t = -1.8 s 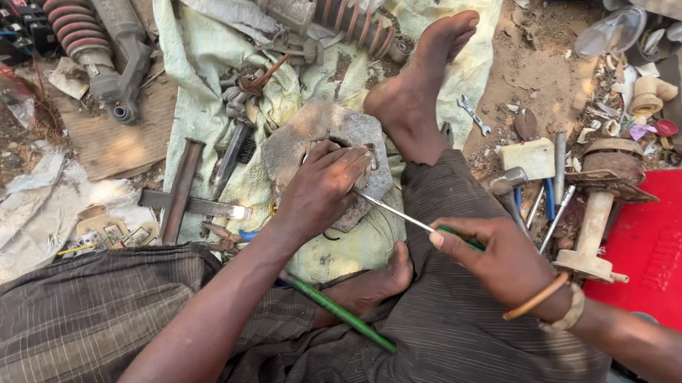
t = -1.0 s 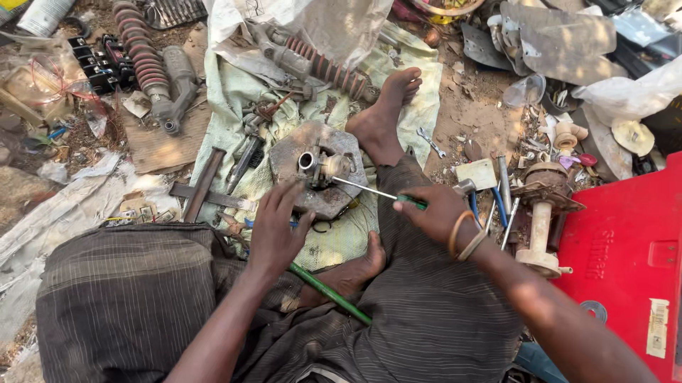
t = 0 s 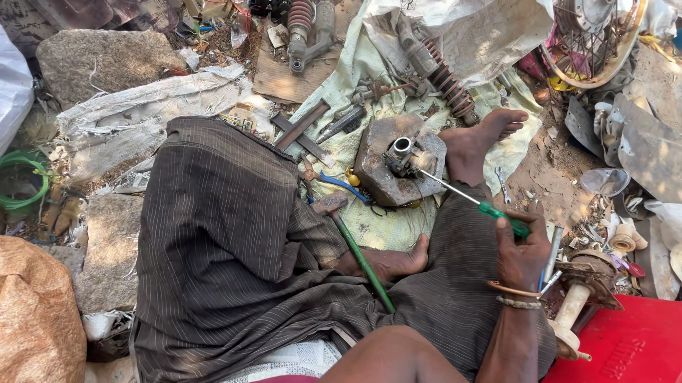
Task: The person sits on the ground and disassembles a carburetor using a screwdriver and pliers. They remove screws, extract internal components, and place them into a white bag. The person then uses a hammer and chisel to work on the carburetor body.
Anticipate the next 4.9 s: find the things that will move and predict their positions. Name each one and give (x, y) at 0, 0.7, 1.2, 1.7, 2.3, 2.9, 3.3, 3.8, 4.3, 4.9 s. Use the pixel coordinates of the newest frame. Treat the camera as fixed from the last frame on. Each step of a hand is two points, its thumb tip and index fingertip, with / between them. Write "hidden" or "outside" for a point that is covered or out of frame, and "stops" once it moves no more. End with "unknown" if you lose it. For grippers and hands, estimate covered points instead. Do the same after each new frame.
green-handled screwdriver: (474, 200) (484, 200) (475, 206) (486, 200) (478, 195) (504, 202) (498, 210) (480, 218) (364, 268) (364, 268)
left hand: (416, 322)/(413, 307) (433, 330)/(432, 317) (413, 269)/(395, 278) (423, 174)/(428, 166) (420, 173)/(418, 164) (419, 171)/(417, 165) (354, 154)/(349, 143) (76, 152)/(44, 138) (349, 150)/(344, 131) (401, 181)/(398, 138)
right hand: (503, 213)/(510, 212) (519, 208)/(518, 215) (501, 218)/(512, 215) (512, 201)/(525, 200) (462, 180)/(477, 181) (490, 190)/(515, 191) (488, 202)/(508, 204) (484, 203)/(476, 196) (390, 207)/(392, 202) (417, 164)/(442, 155)

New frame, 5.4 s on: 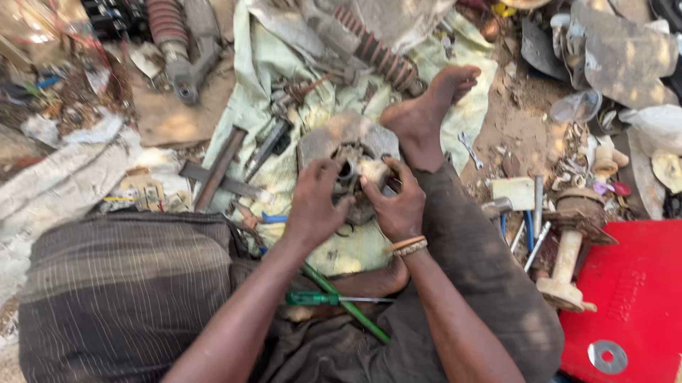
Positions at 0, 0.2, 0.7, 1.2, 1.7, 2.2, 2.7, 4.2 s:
metal carburetor body: (355, 172) (359, 168) (369, 155) (363, 161) stops
flat steel chisel: (220, 168) (220, 168) (220, 168) (220, 168) (220, 168) (244, 154) (409, 263) (358, 246)
left hand: (357, 189)/(348, 145) (355, 190)/(352, 155) (351, 188)/(351, 169) (353, 183)/(345, 157) (308, 165)/(281, 169) (253, 156)/(234, 153) (398, 304)/(406, 293) outside
right hand: (368, 168)/(387, 149) (369, 164)/(383, 147) (375, 180)/(382, 169) (370, 188)/(394, 158) (385, 207)/(412, 177) (369, 279)/(373, 267) (411, 251)/(393, 248) (351, 250)/(350, 252)

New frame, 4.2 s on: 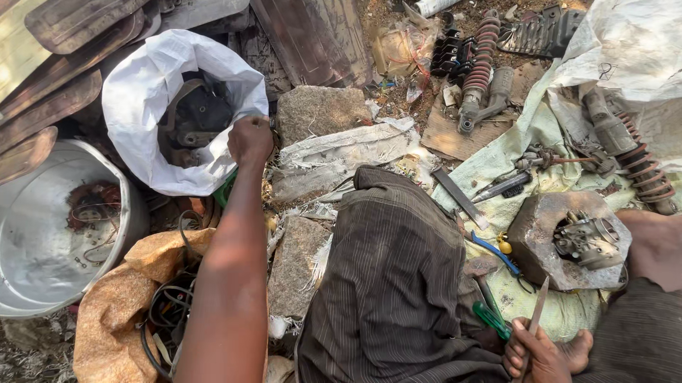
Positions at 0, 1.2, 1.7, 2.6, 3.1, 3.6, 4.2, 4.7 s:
green-handled screwdriver: (499, 326) (499, 326) (499, 326) (499, 326) (498, 338) (550, 341) stops
flat steel chisel: (535, 321) (522, 335) (520, 309) (578, 324) (487, 214) (483, 223) (369, 182) (598, 292)
green-handled hammer: (488, 298) (488, 298) (488, 298) (488, 298) (488, 298) (488, 298) (487, 342) outside
white bag of scrap parts: (185, 112) (181, 118) (167, 82) (223, 133) stops
left hand: (265, 122)/(258, 122) (242, 153)/(224, 140) (234, 128)/(215, 130) (542, 360)/(520, 327) (481, 232)/(481, 238) (474, 223)/(481, 235) (351, 185)/(374, 190) (576, 294)/(546, 288)
right hand: (519, 322)/(513, 323) (508, 326)/(504, 326) (507, 314)/(501, 313) (524, 344)/(549, 325) (485, 346)/(504, 333) (498, 322)/(517, 317) (472, 334)/(471, 338) (660, 374)/(631, 368)

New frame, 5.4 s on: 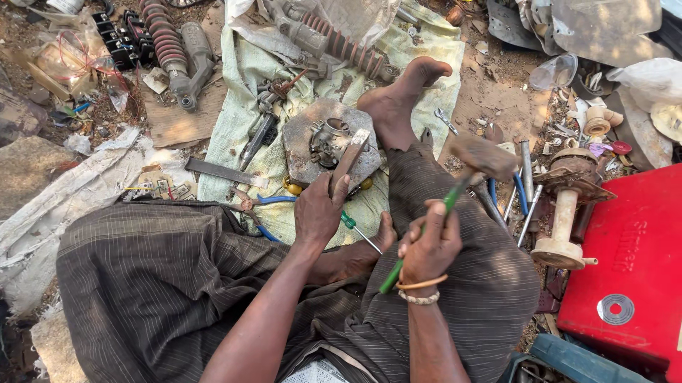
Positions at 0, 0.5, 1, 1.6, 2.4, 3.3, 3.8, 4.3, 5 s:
green-handled screwdriver: (357, 231) (357, 231) (357, 231) (357, 231) (357, 231) (357, 231) (364, 228) (371, 226) (416, 191)
metal carburetor body: (331, 141) (331, 141) (331, 141) (331, 141) (331, 141) (331, 141) (331, 141) (347, 137) (352, 149)
flat steel chisel: (346, 165) (341, 175) (346, 166) (341, 159) (357, 147) (335, 152) (218, 169) (234, 162) (234, 162)
green-handled hammer: (445, 207) (372, 197) (404, 204) (524, 211) (415, 196) (405, 204) (327, 261) stops
left hand: (347, 178)/(335, 180) (348, 178)/(333, 182) (347, 180)/(332, 185) (341, 176)/(328, 183) (364, 163)/(354, 180) (340, 181)/(334, 199) (245, 167)/(209, 158) (371, 162)/(344, 121) (353, 178)/(371, 133)
right hand: (442, 207)/(425, 207) (366, 199)/(362, 204) (407, 197)/(389, 206) (494, 218)/(466, 215) (417, 193)/(402, 210) (404, 206)/(395, 226) (330, 234)/(342, 230) (369, 237)/(377, 218) (410, 201)/(411, 203)

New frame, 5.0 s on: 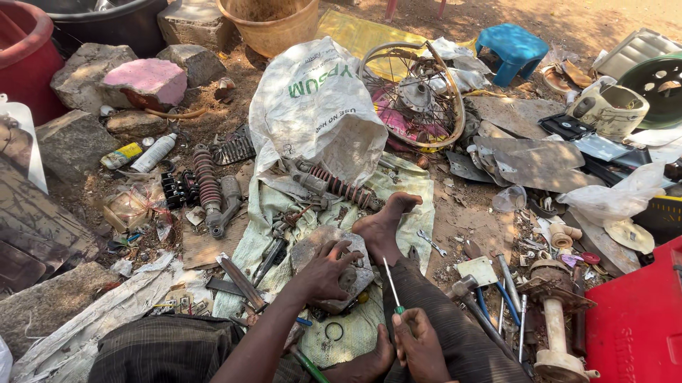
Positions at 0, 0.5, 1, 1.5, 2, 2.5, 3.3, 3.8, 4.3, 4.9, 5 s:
green-handled screwdriver: (397, 303) (378, 304) (367, 306) (363, 305) (355, 301) (349, 296) (351, 281) (375, 294) (361, 296) (366, 287) (359, 291)
metal carburetor body: (340, 266) (333, 266) (326, 257) (321, 256) (327, 253) (325, 255) (331, 252) (331, 255) (320, 249) stops
left hand: (342, 292)/(356, 253) (349, 291)/(331, 243) (353, 277)/(329, 238) (358, 275)/(335, 233) (363, 274)/(343, 236) (362, 273)/(341, 237) (358, 281)/(341, 239) (359, 280)/(341, 234) (372, 266)/(373, 276) (364, 264)/(368, 262) (366, 260)/(367, 265)
right hand: (392, 311)/(395, 315) (387, 321)/(392, 313) (374, 321)/(383, 315) (380, 319)/(388, 311) (381, 326)/(392, 314) (378, 320)/(385, 309) (378, 321)/(384, 305) (397, 315)/(409, 295) (377, 307)/(391, 294) (382, 301)/(393, 291) (371, 308)/(379, 293)

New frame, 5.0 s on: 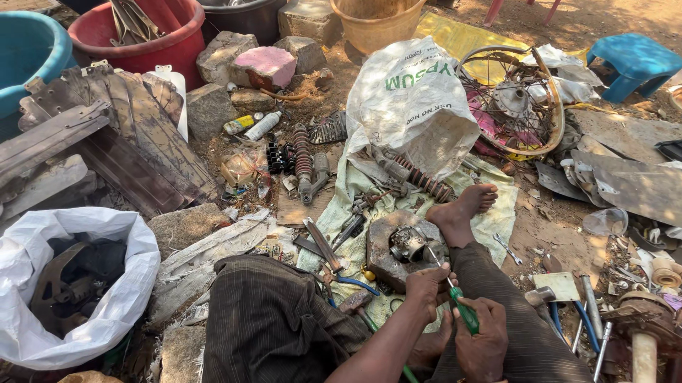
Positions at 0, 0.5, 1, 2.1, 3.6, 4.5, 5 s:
green-handled screwdriver: (451, 285) (455, 288) (471, 298) (475, 296) (516, 299) (387, 343) (391, 347)
metal carburetor body: (407, 245) (407, 245) (417, 252) (411, 259) stops
round metal carburetor bowl cap: (419, 251) (419, 251) hidden (424, 262) (101, 300) hidden hidden
left hand: (448, 265)/(447, 271) (445, 268)/(449, 269) (424, 266)/(422, 262) (423, 268)/(426, 258) (93, 316)/(75, 305) (425, 276)/(420, 290) (432, 285)/(428, 293)
right hand: (453, 309)/(462, 297) (467, 307)/(477, 308) (477, 317)/(498, 312) (494, 310)/(505, 310) (548, 327)/(542, 321) (406, 358)/(410, 355) (398, 362)/(405, 356)

